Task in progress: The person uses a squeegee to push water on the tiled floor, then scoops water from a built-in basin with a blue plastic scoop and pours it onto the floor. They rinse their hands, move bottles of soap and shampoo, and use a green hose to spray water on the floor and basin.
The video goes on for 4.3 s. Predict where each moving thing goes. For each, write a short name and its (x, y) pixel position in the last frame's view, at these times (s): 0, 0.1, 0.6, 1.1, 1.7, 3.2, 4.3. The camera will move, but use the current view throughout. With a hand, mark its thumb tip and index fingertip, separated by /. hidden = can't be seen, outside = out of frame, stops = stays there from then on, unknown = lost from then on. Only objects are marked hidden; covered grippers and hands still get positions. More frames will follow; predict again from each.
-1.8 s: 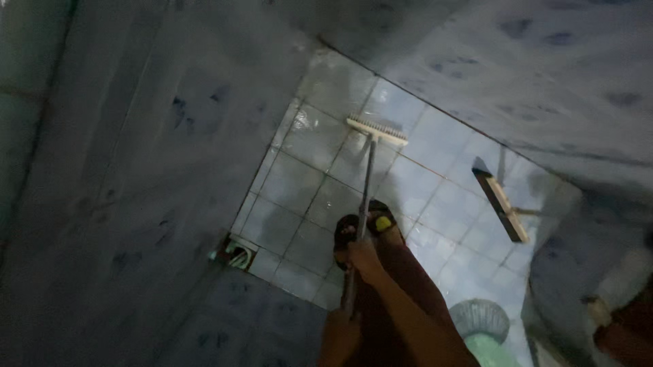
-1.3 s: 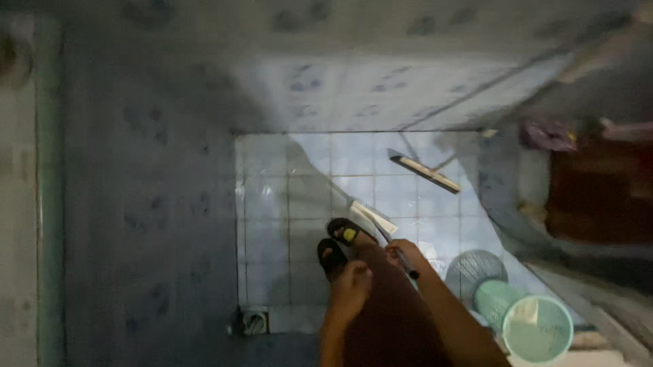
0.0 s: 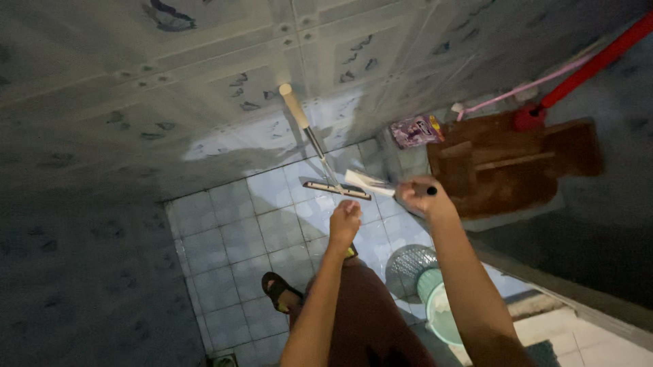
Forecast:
long-handled white floor brush: (388, 188) (377, 176) (363, 160) (377, 153) (365, 141) hidden hidden
left hand: (357, 206)/(358, 209) (352, 210)/(353, 212) (333, 224)/(334, 227) (336, 213)/(337, 216) (323, 210)/(325, 213) outside outside
right hand: (413, 180)/(414, 182) (404, 164)/(400, 166) (382, 126)/(378, 134) (404, 106)/(388, 113) (381, 105)/(366, 115) outside (13, 298)/(12, 291)

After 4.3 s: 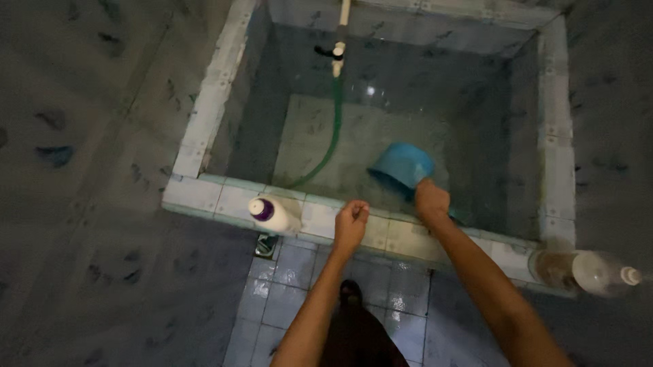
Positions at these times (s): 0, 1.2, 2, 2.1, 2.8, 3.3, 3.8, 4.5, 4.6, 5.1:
blue plastic water scoop: (402, 168) (410, 196) (358, 193) (346, 188) (463, 195) (461, 191) (396, 178) (381, 152) (399, 145) (412, 133)
white bottle with purple cap: (273, 215) (273, 215) (273, 215) (273, 215) (273, 215) (273, 215) (273, 215) (244, 239) (264, 232) (400, 203)
left hand: (367, 207)/(366, 206) (372, 218)/(373, 218) (337, 218)/(336, 211) (326, 214)/(325, 209) (417, 214)/(417, 213) (432, 218)/(431, 217) (364, 218)/(364, 215) (290, 241)/(240, 208) (303, 239)/(264, 202) (381, 217)/(376, 193)
right hand: (423, 191)/(429, 190) (420, 233)/(439, 247) (363, 232)/(395, 233) (353, 228)/(382, 228) (459, 238)/(492, 238) (467, 241)/(502, 233) (401, 226)/(430, 217) (386, 191)/(409, 193) (401, 182)/(424, 182) (422, 167)/(436, 173)

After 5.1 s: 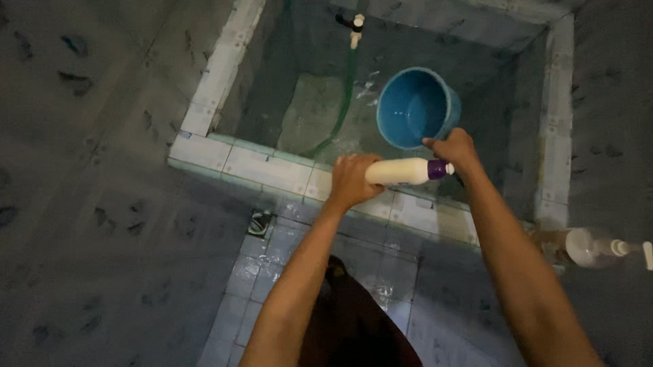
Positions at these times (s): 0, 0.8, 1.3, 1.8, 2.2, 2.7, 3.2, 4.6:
blue plastic water scoop: (417, 108) (447, 86) (412, 132) (356, 132) (322, 124) (242, 138) (193, 132) (349, 112)
white bottle with purple cap: (406, 171) (486, 206) (497, 194) stops
left hand: (385, 187)/(381, 164) (487, 229)/(477, 195) (423, 205)/(421, 187) (333, 176)/(337, 162) (302, 167)/(296, 151) (237, 177)/(212, 166) (217, 177)/(197, 166) (289, 204)/(271, 189)
right hand: (425, 142)/(437, 149) (458, 106)/(470, 103) (406, 155)/(414, 149) (379, 153)/(387, 150) (346, 157)/(364, 157) (271, 172)/(289, 162) (234, 158)/(242, 155) (361, 162)/(371, 146)

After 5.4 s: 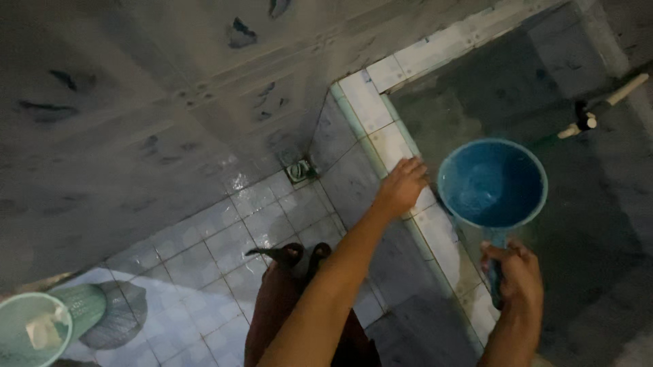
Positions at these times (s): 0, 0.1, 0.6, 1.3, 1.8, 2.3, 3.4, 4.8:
blue plastic water scoop: (492, 186) (480, 174) (431, 137) (496, 226) (443, 176) (524, 206) (513, 221) (489, 226)
left hand: (418, 182)/(429, 177) (415, 175)/(425, 169) (386, 157)/(382, 124) (439, 238)/(411, 207) (393, 182)/(378, 152) (391, 160)/(365, 131) (432, 248)/(442, 225) (431, 283)/(440, 278)
right hand: (485, 243)/(493, 238) (477, 237)/(486, 229) (433, 206)/(443, 200) (476, 290)/(491, 286) (430, 247)/(446, 239) (494, 237)/(514, 240) (481, 253)/(464, 264) (482, 270)/(456, 276)

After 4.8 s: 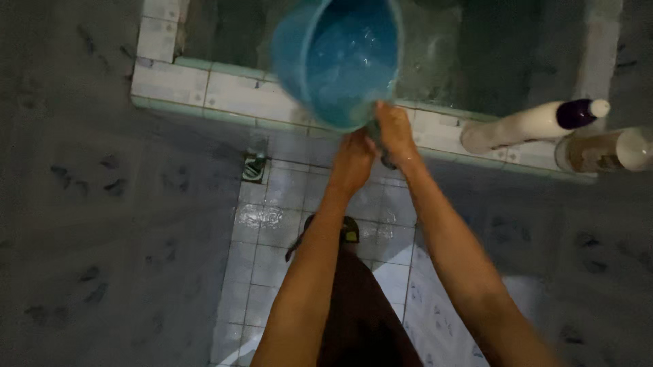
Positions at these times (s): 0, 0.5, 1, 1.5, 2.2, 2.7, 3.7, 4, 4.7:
blue plastic water scoop: (340, 61) (312, 150) (336, 165) (364, 188) (443, 208) (421, 201) outside outside (347, 15)
left hand: (370, 149)/(371, 137) (364, 189)/(367, 185) (363, 174)/(367, 171) (365, 191)/(367, 190) (409, 196)/(406, 193) (379, 196)/(375, 195) (251, 137)/(250, 141) (223, 126)/(226, 132) (222, 117)/(227, 125)
right hand: (377, 100)/(370, 127) (355, 166)/(356, 182) (381, 176)/(382, 194) (411, 205)/(408, 229) (494, 234)/(470, 260) (460, 224)/(445, 251) (373, 58)/(370, 70) (382, 17)/(386, 21) (349, 27)/(365, 30)

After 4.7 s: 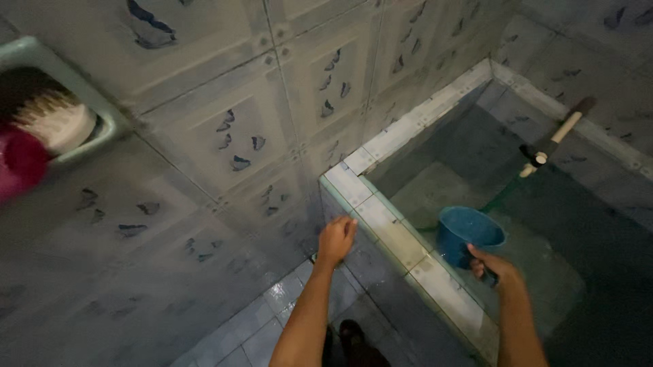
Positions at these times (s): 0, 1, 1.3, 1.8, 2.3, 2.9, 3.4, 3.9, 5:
blue plastic water scoop: (469, 236) (399, 199) (392, 193) (372, 180) (363, 189) (387, 223) (500, 251) (510, 253) (620, 113)
left hand: (355, 220)/(351, 226) (357, 205)/(356, 201) (353, 196)/(353, 189) (337, 190)/(339, 193) (336, 213)/(339, 209) (357, 239)/(359, 230) (382, 234)/(379, 229) (433, 233)/(432, 228) (521, 150)/(519, 153)
right hand: (466, 244)/(475, 254) (410, 249)/(415, 252) (402, 242)/(410, 248) (388, 225)/(396, 222) (381, 244)/(392, 238) (402, 283)/(415, 279) (495, 295)/(500, 311) (499, 280)/(505, 286) outside

